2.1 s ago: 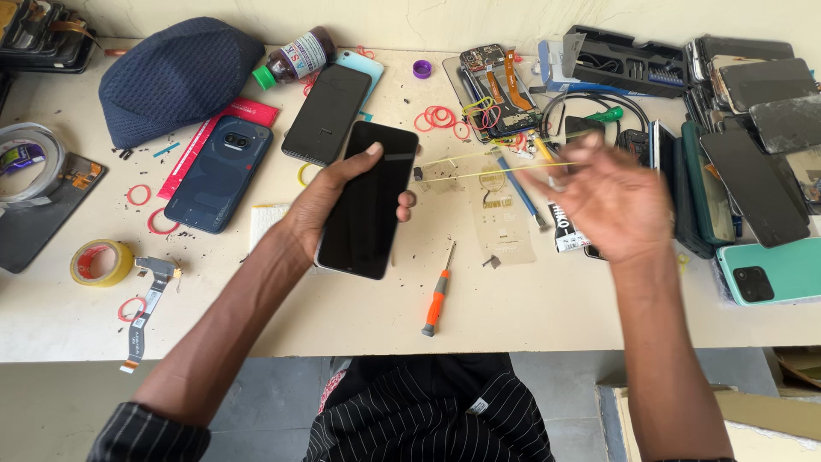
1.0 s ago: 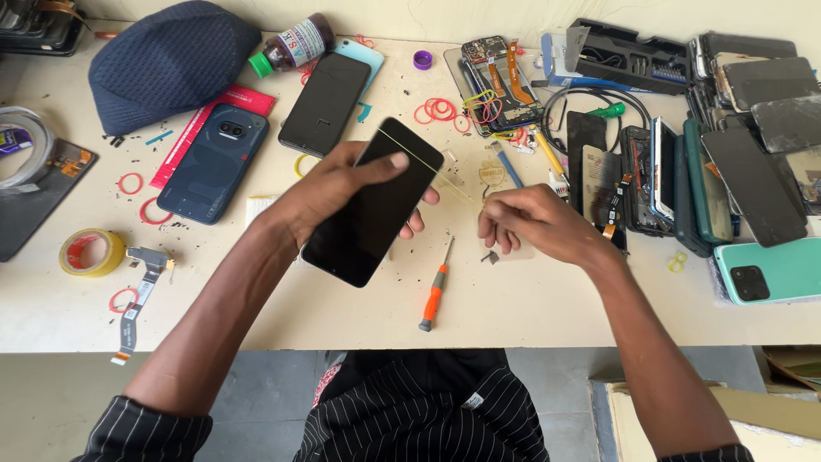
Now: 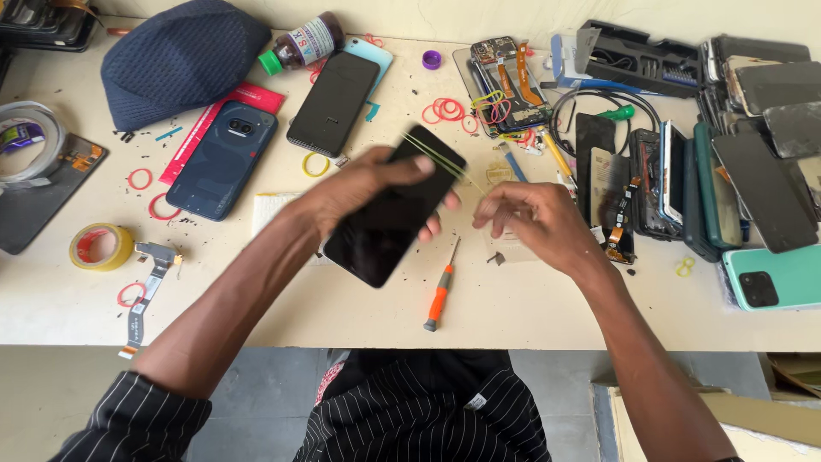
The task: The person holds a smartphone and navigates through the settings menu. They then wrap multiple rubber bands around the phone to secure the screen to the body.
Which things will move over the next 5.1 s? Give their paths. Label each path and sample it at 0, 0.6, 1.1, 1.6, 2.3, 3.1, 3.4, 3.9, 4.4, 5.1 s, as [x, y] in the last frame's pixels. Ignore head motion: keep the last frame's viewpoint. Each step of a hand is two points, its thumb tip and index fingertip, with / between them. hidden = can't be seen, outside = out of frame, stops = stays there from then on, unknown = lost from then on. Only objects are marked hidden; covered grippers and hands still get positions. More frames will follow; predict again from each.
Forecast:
orange-backed smartphone: [394, 208] [414, 259] [399, 264] [414, 227] [419, 229] [418, 204] [429, 223] [414, 216] [413, 208] [419, 245]
yellow rubber band: [435, 154] [473, 230] [462, 239] [453, 178] [454, 179] [398, 139] [373, 217] [397, 277] [405, 273] [373, 289]
pink rubber band: hidden hidden hidden hidden hidden hidden hidden hidden [464, 161] [454, 192]
left hand: [430, 162]/[435, 175] [459, 235]/[470, 265] [460, 250]/[454, 263] [422, 151]/[473, 161] [431, 151]/[470, 167] [364, 148]/[411, 122] [374, 111]/[465, 162] [431, 161]/[469, 193] [421, 152]/[459, 164] [471, 220]/[472, 204]
right hand: [482, 211]/[479, 212] [484, 196]/[489, 219] [484, 245]/[457, 235] [477, 211]/[469, 207] [486, 199]/[490, 187] [470, 196]/[459, 173] [465, 206]/[444, 189] [470, 126]/[477, 124] [473, 161]/[465, 170] [474, 209]/[472, 180]

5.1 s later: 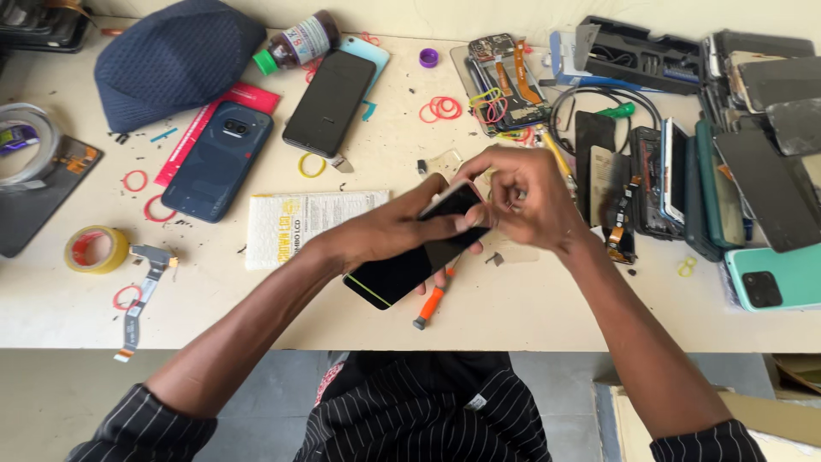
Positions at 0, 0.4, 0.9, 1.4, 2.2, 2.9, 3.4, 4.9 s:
orange-backed smartphone: [414, 246] [402, 231] [394, 216] [388, 235] [405, 279] [408, 230] [415, 239] [417, 201]
yellow rubber band: [368, 291] [359, 283] [341, 277] [337, 274] [333, 303] [368, 292] [381, 300] [415, 266]
pink rubber band: [449, 193] [454, 178] [438, 158] [445, 186] [470, 257] [446, 178] [453, 186] [419, 139]
left hand: [466, 221]/[468, 204] [449, 192]/[459, 205] [420, 157]/[451, 190] [440, 198]/[431, 210] [455, 261]/[460, 288] [410, 158]/[471, 158] [427, 157]/[464, 183] [430, 169]/[459, 178]
right hand: [469, 210]/[468, 181] [474, 211]/[476, 228] [486, 214]/[493, 233] [475, 221]/[468, 230] [462, 203]/[466, 222] [480, 207]/[472, 191] [483, 203]/[484, 189] [470, 154]/[474, 129]

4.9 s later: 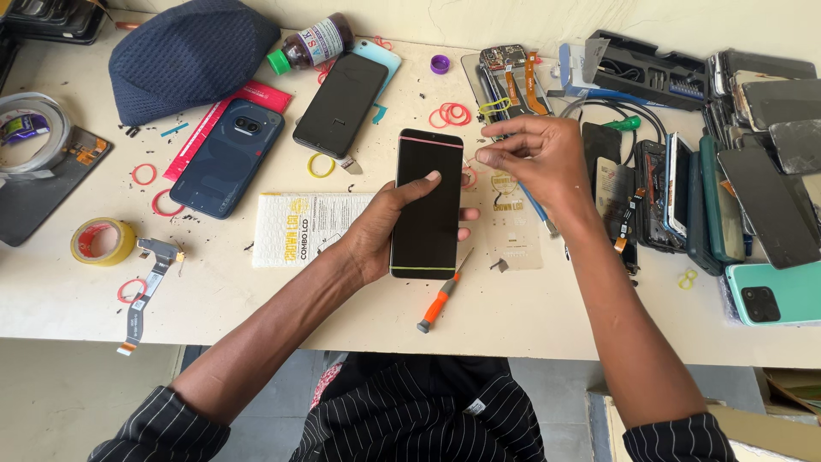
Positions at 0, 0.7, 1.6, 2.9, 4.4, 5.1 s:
orange-backed smartphone: [426, 204] [421, 224] [418, 208] [429, 193] [438, 208] [445, 194]
yellow rubber band: [422, 268] [374, 283] [373, 275] [401, 261] [408, 276] [417, 260]
pink rubber band: [431, 142] [464, 172] [457, 136] [453, 128] [465, 134] [464, 134]
pink rubber band: [470, 167] hidden [446, 192] [441, 183] [443, 185] [447, 201]
left hand: [442, 172]/[468, 183] [444, 209]/[456, 191] [434, 163]/[456, 202] [456, 178]/[467, 184] [463, 187]/[471, 202] [473, 227]/[426, 126]
right hand: [480, 159]/[484, 134] [605, 158]/[575, 154] [539, 259]/[516, 260] [679, 230]/[571, 274] [486, 208]/[491, 193] [479, 194]/[477, 175]

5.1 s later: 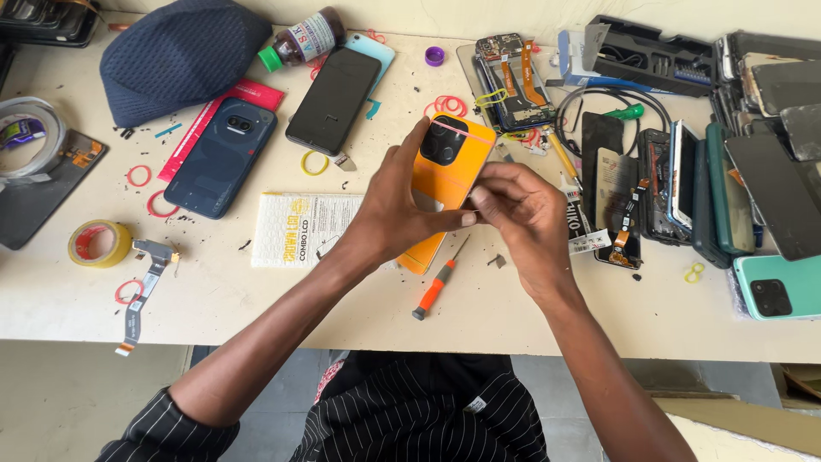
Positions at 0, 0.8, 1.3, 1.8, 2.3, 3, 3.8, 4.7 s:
orange-backed smartphone: [440, 193] [452, 210] [449, 215] [439, 206] [441, 201] [423, 208] [428, 220] [388, 208]
yellow rubber band: [413, 261] [428, 274] [430, 281] [430, 273] [435, 267] [443, 276] [465, 167] [401, 131]
pink rubber band: [459, 131] [470, 152] [462, 151] [444, 143] [444, 136] [406, 139] [393, 281] [371, 282]
pink rubber band: [443, 200] [450, 202] [454, 203] [449, 192] [451, 187] [419, 189] [419, 242] [382, 231]
left hand: [470, 226]/[420, 123] [449, 185]/[446, 167] [455, 171]/[442, 166] [437, 170]/[424, 155] [445, 179]/[430, 142] [363, 143]/[440, 117] [434, 215]/[454, 216] [375, 152]/[427, 189]
right hand: [475, 192]/[472, 172] [471, 188]/[476, 162] [476, 181]/[469, 163] [473, 188]/[480, 168] [475, 195]/[480, 177] [450, 222]/[446, 205] [472, 140]/[464, 125] [549, 190]/[541, 190]

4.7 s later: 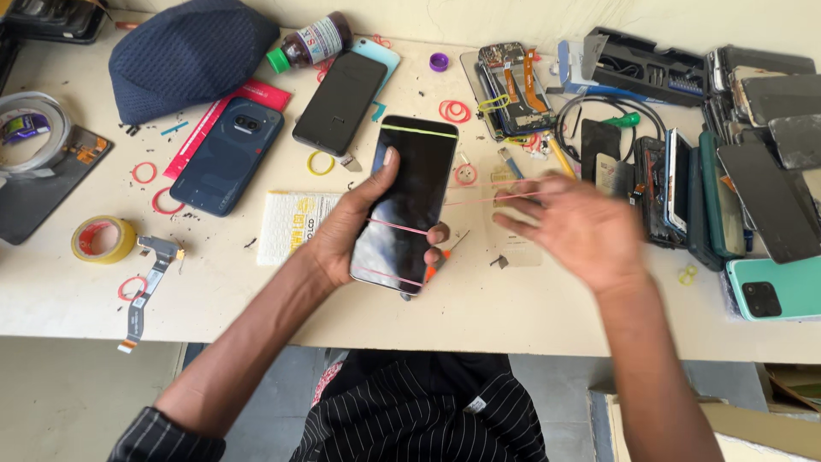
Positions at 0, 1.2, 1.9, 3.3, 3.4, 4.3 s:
orange-backed smartphone: [404, 204] [431, 211] [479, 227] [395, 192] [403, 197] [429, 201]
yellow rubber band: [419, 131] [484, 160] [522, 226] [394, 132] [406, 138] [440, 141]
pink rubber band: [386, 275] [383, 260] hidden [395, 250] [401, 259] [420, 264]
pink rubber band: [398, 226] [423, 234] hidden [396, 207] [403, 215] [428, 222]
pink rubber band: [481, 199] [454, 189] [530, 180] [400, 165] [412, 171] [435, 173]
left hand: [394, 150]/[442, 187] [468, 212]/[467, 217] [467, 257]/[485, 210] [382, 138]/[418, 166] [406, 151]/[431, 179] [446, 176]/[452, 172]
right hand: [555, 193]/[547, 193] [498, 284]/[505, 268] [645, 127]/[515, 166] [483, 188]/[482, 173] [475, 190]/[472, 183] [530, 145]/[536, 146]

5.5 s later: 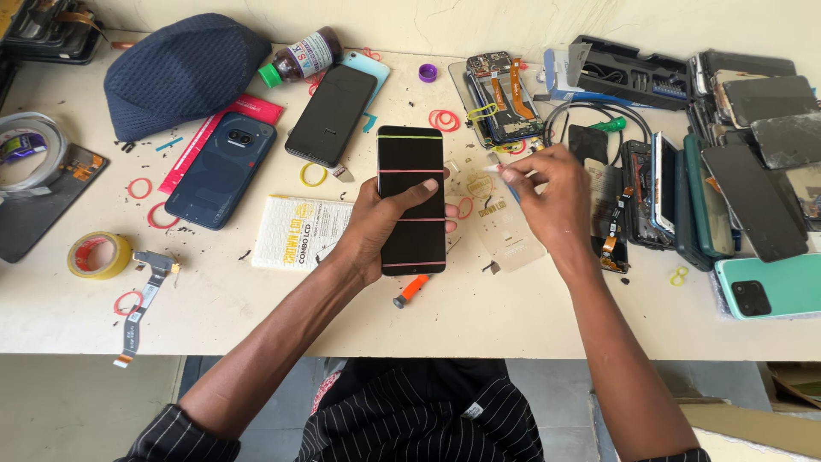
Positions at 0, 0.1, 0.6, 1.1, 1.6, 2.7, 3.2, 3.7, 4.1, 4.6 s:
orange-backed smartphone: [412, 200] [418, 205] [407, 209] [382, 204] [316, 183] [351, 165] [418, 180] [427, 216] stops
yellow rubber band: [409, 136] [426, 142] [417, 144] [392, 135] [288, 123] [328, 102] [410, 115] [448, 144] [449, 144] [441, 151]
pink rubber band: [413, 264] [413, 270] [400, 272] [371, 265] [338, 235] [372, 223] [427, 246] [401, 279] stops
pink rubber band: [418, 219] [423, 226] [412, 229] [383, 218] [325, 193] [368, 177] [432, 201] [418, 231] stops
pink rubber band: [410, 171] [422, 177] [412, 178] [387, 168] [302, 152] [340, 135] [414, 152] [435, 180] [434, 181] [430, 187]
black phone screen: [330, 115] [330, 115] [330, 115] [330, 115] [324, 116] [383, 131] stops
left hand: [438, 187]/[444, 178] [443, 195]/[450, 189] [433, 201]/[440, 191] [402, 184]/[416, 183] [321, 161]/[329, 158] [383, 147]/[378, 143] [453, 176]/[453, 168] [437, 190]/[467, 199] [431, 195]/[459, 203] [435, 201]/[460, 200]
right hand: [501, 176]/[502, 169] [488, 185]/[488, 182] [450, 178]/[449, 187] [433, 143]/[429, 144] [322, 115]/[313, 98] [387, 142]/[382, 135] [471, 161]/[466, 164] [483, 174]/[475, 187] [477, 198]/[457, 193] [474, 203]/[462, 210]

